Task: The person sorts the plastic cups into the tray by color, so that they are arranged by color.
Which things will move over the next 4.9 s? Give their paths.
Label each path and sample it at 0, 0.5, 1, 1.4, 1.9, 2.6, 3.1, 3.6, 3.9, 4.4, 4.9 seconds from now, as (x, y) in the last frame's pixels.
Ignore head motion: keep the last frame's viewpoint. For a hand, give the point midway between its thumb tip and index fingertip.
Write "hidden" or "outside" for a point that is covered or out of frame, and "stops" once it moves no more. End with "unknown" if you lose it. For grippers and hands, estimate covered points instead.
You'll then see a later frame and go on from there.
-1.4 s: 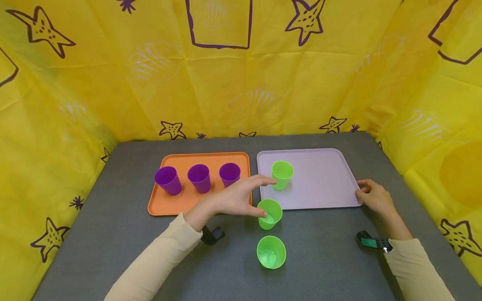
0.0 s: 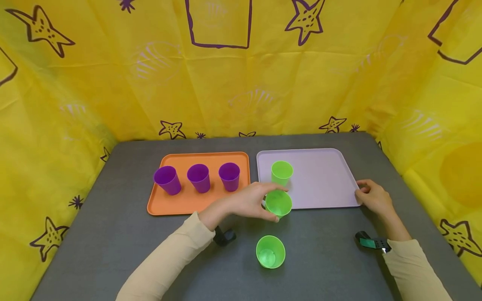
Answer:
green plastic cup: (278, 204) (298, 185) (317, 176) (323, 172) (323, 172) (318, 174) (316, 175) stops
left hand: (282, 206) (302, 187) (322, 175) (328, 170) (326, 168) (320, 171) (318, 171) (319, 169) (322, 165) (326, 165) (314, 183)

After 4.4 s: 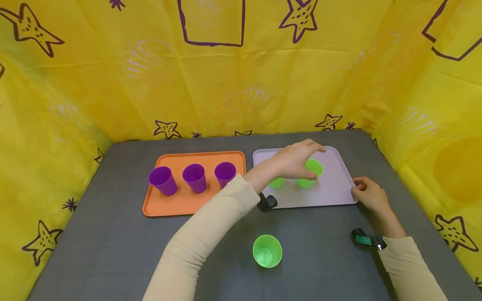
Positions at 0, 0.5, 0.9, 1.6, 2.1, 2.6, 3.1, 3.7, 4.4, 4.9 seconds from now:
green plastic cup: (267, 251) (267, 251) (267, 251) (267, 251) (267, 251) (281, 235) (307, 211) (334, 192) (352, 177) (351, 173)
left hand: (321, 164) (310, 182) (283, 210) (265, 254) (268, 256) (282, 239) (311, 214) (338, 194) (356, 175) (355, 170)

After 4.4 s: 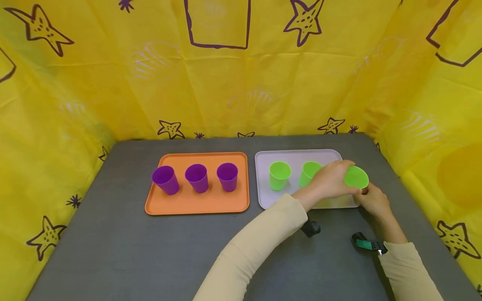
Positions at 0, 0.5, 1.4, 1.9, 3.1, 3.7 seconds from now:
left hand: (358, 178) (357, 174) (355, 176) (354, 175) (344, 176) (294, 176)
right hand: (357, 193) (356, 193) (356, 190) (356, 189) (355, 189) (372, 181)

